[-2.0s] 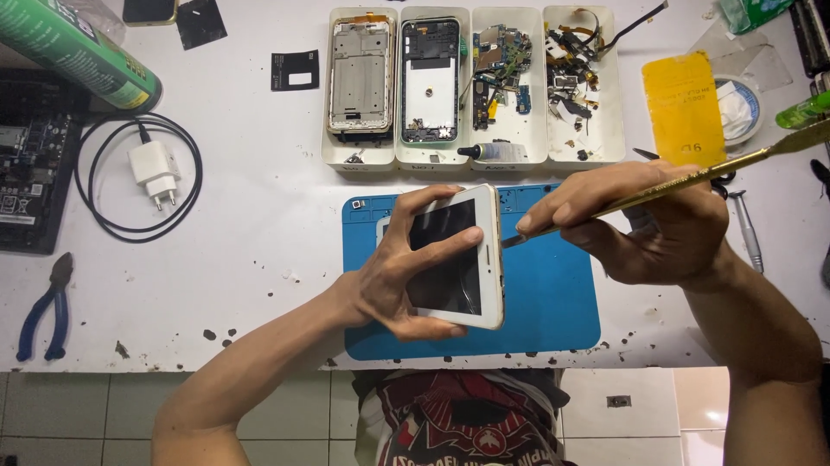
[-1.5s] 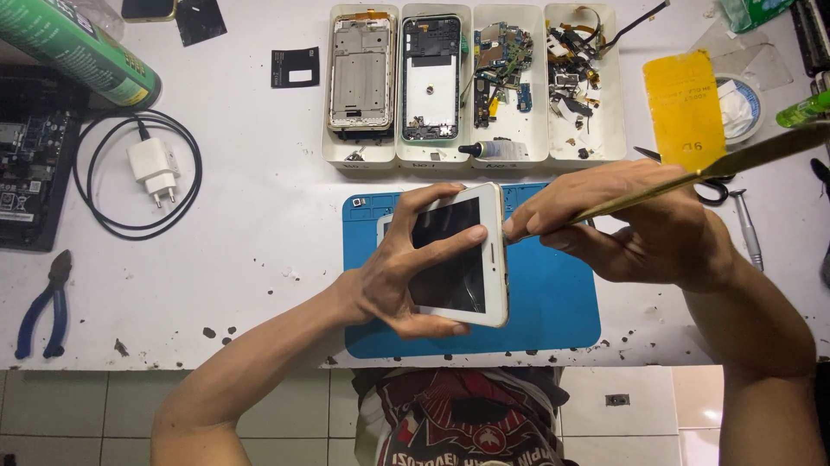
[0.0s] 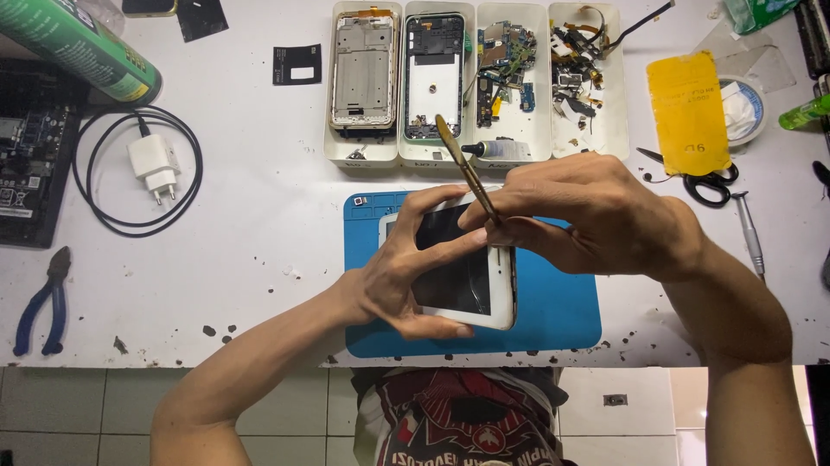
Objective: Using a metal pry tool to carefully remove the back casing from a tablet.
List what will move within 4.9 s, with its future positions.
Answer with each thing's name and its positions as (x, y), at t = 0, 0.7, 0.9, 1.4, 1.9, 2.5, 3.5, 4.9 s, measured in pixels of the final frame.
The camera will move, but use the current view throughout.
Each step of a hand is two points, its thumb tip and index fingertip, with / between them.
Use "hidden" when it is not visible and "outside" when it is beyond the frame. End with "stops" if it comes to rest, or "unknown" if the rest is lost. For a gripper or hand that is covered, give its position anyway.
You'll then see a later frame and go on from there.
gold metal pry tool: (472, 180) (672, 155) (658, 162) (574, 153) (520, 152) (509, 177) (599, 100) (646, 92)
right hand: (491, 242)/(466, 217) (554, 212)/(544, 193) (536, 219)/(529, 201) (516, 219)/(499, 204) (502, 221)/(484, 204) (500, 224)/(480, 203) (528, 185)/(511, 170) (605, 138)/(585, 114)

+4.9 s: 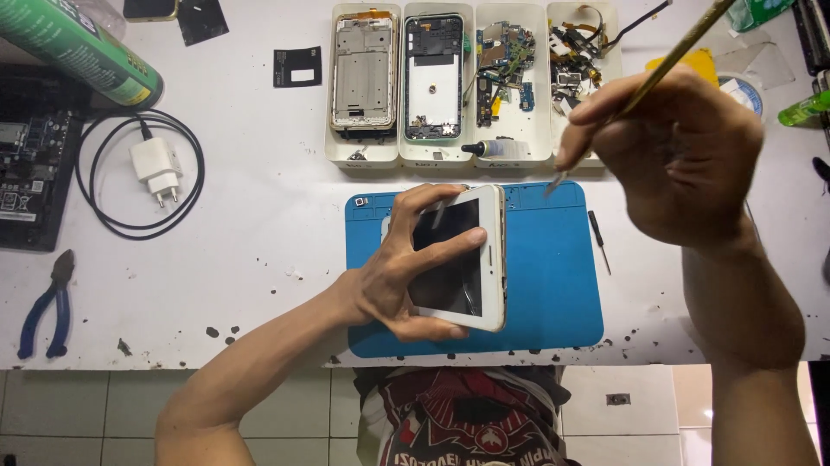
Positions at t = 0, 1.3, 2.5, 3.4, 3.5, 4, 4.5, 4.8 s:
white tablet with cracked screen: (449, 259) (447, 254) (446, 229) (446, 213) (448, 205) (449, 207) (458, 241) (452, 240)
gold metal pry tool: (642, 91) (527, 262) (527, 262) (527, 262) (527, 262) (516, 264) (534, 270) (531, 267)
left hand: (460, 337)/(478, 239) (456, 330)/(471, 231) (451, 324)/(471, 197) (449, 312)/(467, 178) (451, 301)/(467, 164) (453, 299)/(471, 166) (466, 334)/(490, 216) (459, 332)/(478, 216)
right hand: (603, 136)/(583, 113) (537, 266)/(529, 219) (477, 208)/(486, 185) (477, 192)/(485, 167) (474, 193)/(487, 159) (533, 273)/(536, 253) (534, 271)/(534, 260) (537, 269)/(540, 263)

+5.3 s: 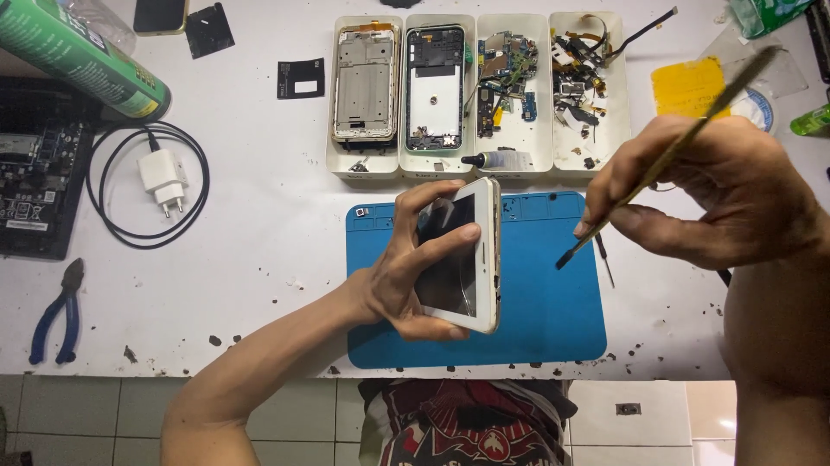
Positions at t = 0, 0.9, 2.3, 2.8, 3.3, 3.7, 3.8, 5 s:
white tablet with cracked screen: (451, 256) (439, 243) (445, 242) stops
gold metal pry tool: (668, 155) (662, 230) (681, 295) (677, 302) (629, 281) (570, 279) (622, 270) (702, 318)
left hand: (458, 336)/(471, 234) (451, 317)/(453, 214) (461, 316)/(463, 215) (463, 315)/(466, 214) (464, 316)/(468, 214) (469, 316)/(472, 215) (464, 314)/(469, 212) (463, 315)/(466, 211)
right hand: (610, 217)/(607, 193) (619, 257)/(661, 212) (590, 303)/(571, 294) (564, 309)/(537, 289) (539, 285)/(500, 275) (522, 288)/(485, 274) (534, 287)/(507, 275) (593, 315)/(595, 318)

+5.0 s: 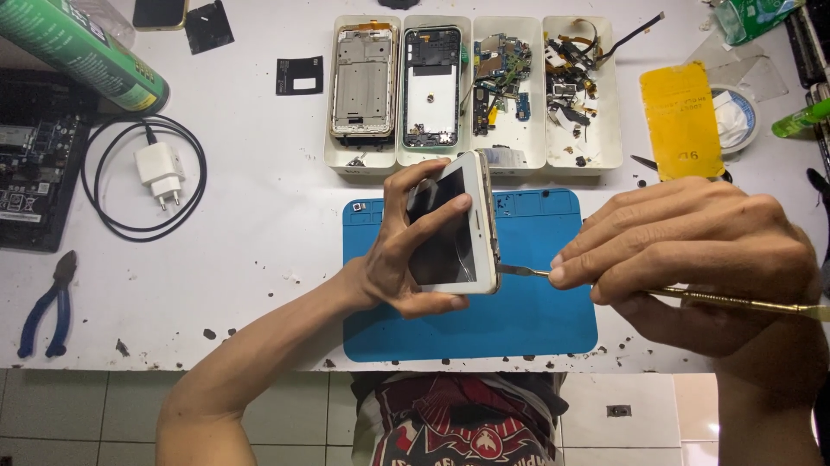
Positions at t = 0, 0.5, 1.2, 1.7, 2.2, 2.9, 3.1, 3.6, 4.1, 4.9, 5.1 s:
white tablet with cracked screen: (445, 232) (444, 232) (443, 232) (443, 233) (444, 232) (441, 232) (441, 232) (442, 233) (442, 236) (420, 206) (423, 207)
gold metal pry tool: (687, 295) (688, 287) (546, 242) (509, 261) stops
left hand: (459, 305)/(463, 202) (458, 305)/(462, 204) (458, 305)/(459, 204) (460, 316)/(466, 204) (458, 318)/(465, 204) (456, 305)/(459, 204) (456, 305)/(459, 204) (455, 306)/(460, 206) (453, 308)/(460, 210) (433, 269)/(429, 160) (434, 272)/(433, 162)
right hand: (585, 296)/(587, 300) (614, 290)/(611, 296) (530, 266)/(540, 246) (515, 260)/(503, 246) (512, 260)/(507, 253) (495, 275)/(492, 257) (490, 275)/(489, 257) (491, 270)/(493, 263) (503, 268)/(494, 270) (524, 290)/(531, 260) (525, 277)/(529, 264)

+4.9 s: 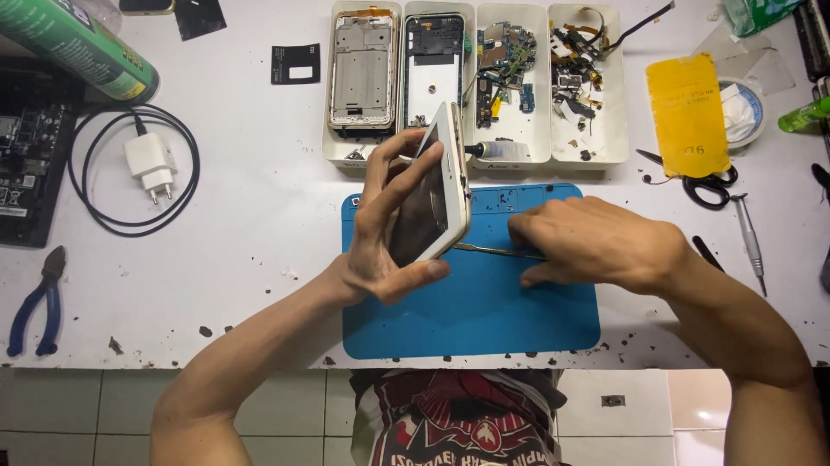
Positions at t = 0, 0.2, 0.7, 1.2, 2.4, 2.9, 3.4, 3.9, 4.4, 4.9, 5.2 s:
white tablet with cracked screen: (425, 201) (428, 202) (430, 203) (438, 207) (459, 200) (453, 203) (447, 201) (453, 204) (459, 200) stops
gold metal pry tool: (508, 254) (510, 258) (645, 208) (650, 299) (637, 350) (664, 310) (664, 256) (657, 235) (648, 237) (627, 267) (648, 184)
left hand: (438, 267)/(435, 153) (439, 270)/(439, 155) (445, 270)/(440, 155) (453, 273)/(445, 160) (494, 255)/(453, 149) (494, 242)/(429, 138) (480, 233)/(414, 139) (445, 200)/(404, 139) (446, 173)/(437, 149) stops
right hand: (527, 286)/(535, 255) (528, 272)/(532, 259) (598, 246)/(591, 222) (620, 324)/(648, 301) (580, 319)/(589, 323) (582, 284)/(585, 276) (547, 239)/(527, 228) (537, 222)/(519, 211) (530, 214)/(513, 209) (524, 227)/(506, 215) (540, 196)/(516, 185)

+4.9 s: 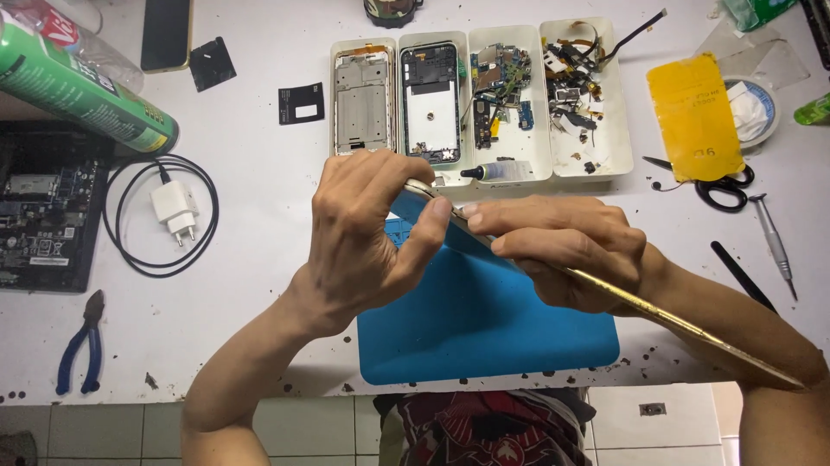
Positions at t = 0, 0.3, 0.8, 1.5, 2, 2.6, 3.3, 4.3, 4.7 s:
white tablet with cracked screen: (449, 230) (454, 227) (456, 228) (461, 226) (455, 207) (459, 210) (458, 215) stops
gold metal pry tool: (622, 295) (637, 213) (642, 229) (652, 219) (660, 212) (670, 196) (670, 220) (665, 272) (594, 344)
left hand: (441, 204)/(427, 193) (440, 207)/(431, 189) (433, 211)/(445, 169) (451, 214)/(458, 132) (484, 222)/(447, 136) (473, 222)/(456, 134) (465, 230)/(458, 155) (471, 227)/(458, 158) (484, 223)/(455, 152)
right hand: (518, 258)/(500, 247) (531, 227)/(508, 216) (520, 230)/(503, 218) (522, 226)/(503, 211) (534, 215)/(516, 198) (535, 212)/(513, 195) (527, 227)/(514, 205) (531, 249)/(517, 233) (500, 268)/(493, 256)

